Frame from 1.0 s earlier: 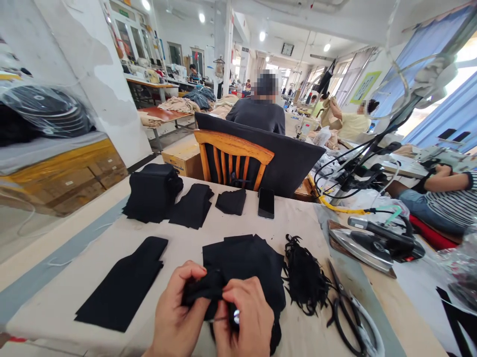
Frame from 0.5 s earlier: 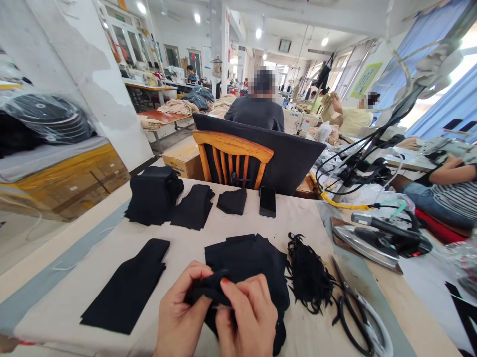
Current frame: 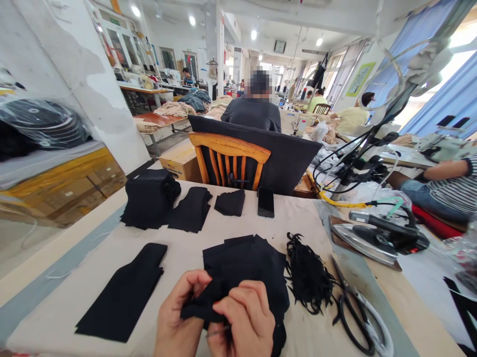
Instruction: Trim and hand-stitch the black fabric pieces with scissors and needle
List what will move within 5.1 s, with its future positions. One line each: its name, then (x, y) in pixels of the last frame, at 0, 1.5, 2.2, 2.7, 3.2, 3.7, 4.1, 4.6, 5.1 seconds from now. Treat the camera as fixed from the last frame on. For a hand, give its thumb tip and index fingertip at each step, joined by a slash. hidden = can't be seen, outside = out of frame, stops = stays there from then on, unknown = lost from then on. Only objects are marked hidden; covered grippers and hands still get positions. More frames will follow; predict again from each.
black fabric piece: (206, 303) (221, 331) (223, 329) (224, 317) (221, 324) (219, 328) (211, 334) (193, 336) (194, 335)
black-handled needle awl: hidden (234, 280) (241, 291) (254, 267) (253, 280) (248, 275) (252, 268) (229, 282) (240, 279)
right hand: (229, 313)/(215, 310) (236, 287)/(233, 307) (227, 282)/(229, 300) (237, 276)/(238, 284) (231, 283)/(231, 292) (226, 284)/(229, 288) (227, 279)/(230, 284) (211, 290)/(209, 290) (217, 282)/(221, 284)

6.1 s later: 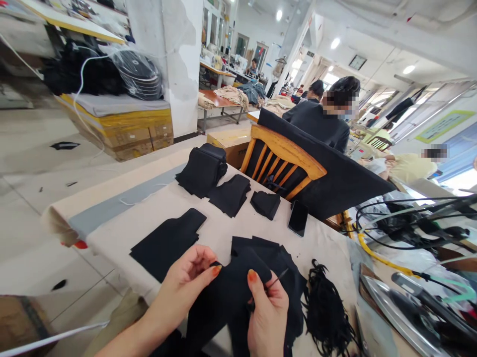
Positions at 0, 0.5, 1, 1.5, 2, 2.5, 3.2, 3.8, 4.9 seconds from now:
black fabric piece: (218, 299) (155, 267) (168, 242) (172, 247) (173, 248) (171, 246) (171, 247) (170, 248) (170, 251)
black-handled needle awl: (276, 281) (201, 236) (197, 212) (201, 213) (198, 230) (197, 240) (191, 241) (186, 249) (190, 234)
left hand: (219, 265)/(217, 262) (156, 246)/(156, 259) (166, 222)/(164, 229) (179, 232)/(196, 226) (181, 225)/(194, 222) (182, 228)/(178, 239) (182, 222)/(183, 234) (182, 225)/(185, 235) (183, 229)/(186, 235)
right hand: (251, 270)/(251, 283) (192, 235)/(192, 252) (196, 216)/(197, 223) (199, 214)/(199, 221) (195, 233)/(192, 240) (199, 248)/(193, 246) (197, 249)/(190, 251) (193, 254)/(186, 259) (185, 235)/(184, 242)

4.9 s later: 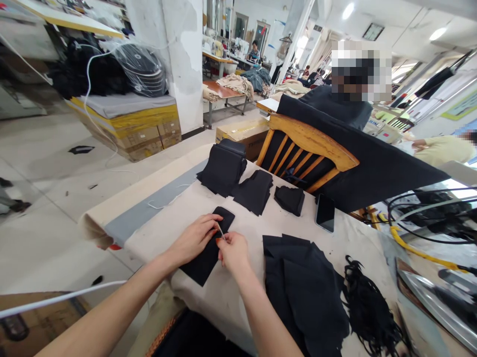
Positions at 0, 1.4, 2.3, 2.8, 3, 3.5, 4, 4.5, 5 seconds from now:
black-handled needle awl: (222, 234) (222, 261) (232, 230) (230, 228) (228, 233) (233, 235) (231, 233) (232, 233) (227, 229)
left hand: (216, 229)/(219, 235) (217, 232)/(220, 235) (223, 240)/(225, 230) (225, 248)/(231, 223) (225, 250)/(231, 223) (221, 236)/(230, 228) (220, 236)/(229, 229) (216, 234)/(229, 229) (219, 236)/(229, 229)
right hand: (217, 235)/(217, 242) (223, 244)/(220, 249) (231, 233)/(228, 241) (230, 236)/(228, 238) (232, 237)/(230, 239) (236, 240)/(233, 242) (230, 243)/(229, 241) (230, 242)/(229, 239) (229, 239)/(227, 236)

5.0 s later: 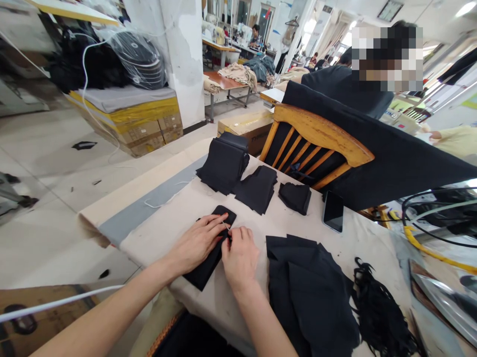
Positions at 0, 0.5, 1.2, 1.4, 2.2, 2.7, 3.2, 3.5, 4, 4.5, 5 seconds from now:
black-handled needle awl: (228, 229) (228, 231) (236, 226) (234, 225) (240, 218) (234, 224) (225, 225) (224, 224) (246, 239) (233, 229) (234, 229)
left hand: (220, 237)/(230, 230) (220, 238)/(229, 217) (218, 244)/(231, 239) (220, 244)/(228, 230) (220, 253)/(233, 237) (219, 260)/(234, 242) (210, 271)/(208, 230) (206, 237)/(215, 229) (218, 237)/(224, 234) (221, 240)/(228, 226) (225, 245)/(229, 224)
right hand: (230, 240)/(228, 237) (234, 238)/(230, 238) (238, 236)/(234, 236) (236, 235)/(232, 237) (237, 220)/(237, 223) (232, 224)/(224, 228) (223, 234)/(218, 229) (222, 234)/(218, 230) (250, 242)/(243, 237) (235, 234)/(231, 239) (238, 236)/(233, 239)

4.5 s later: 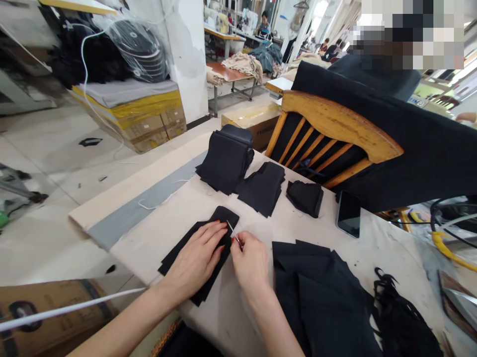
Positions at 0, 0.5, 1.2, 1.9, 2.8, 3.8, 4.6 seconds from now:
black-handled needle awl: (235, 234) (236, 234) (246, 233) (242, 215) (236, 227) (236, 231) (236, 232)
left hand: (221, 246)/(229, 231) (225, 252)/(230, 227) (226, 266)/(236, 238) (227, 282)/(239, 245) (226, 286)/(239, 248) (217, 255)/(225, 239) (217, 255)/(229, 239)
right hand: (237, 240)/(233, 246) (240, 242)/(235, 245) (246, 231)/(242, 233) (240, 217)/(239, 220) (233, 235)/(237, 237) (237, 242)/(235, 242) (239, 242)/(235, 247)

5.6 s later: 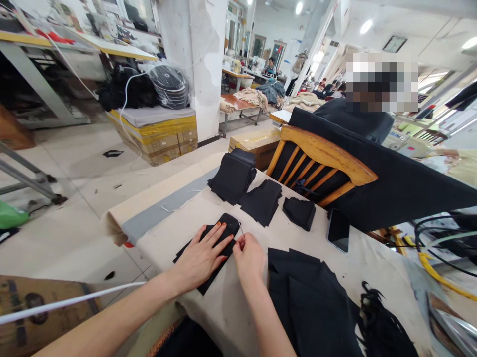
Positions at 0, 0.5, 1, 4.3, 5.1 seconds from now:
black-handled needle awl: (243, 233) (257, 255) (377, 328) hidden hidden
black fabric piece: (314, 303) (314, 303) (314, 303) (284, 272) (291, 291)
left hand: (225, 255)/(233, 238) (226, 258)/(235, 241) (283, 293)/(292, 292) (292, 264)/(282, 267) (295, 271)/(291, 281)
right hand: (241, 244)/(238, 245) (262, 262)/(252, 259) (373, 336)/(355, 320) unknown

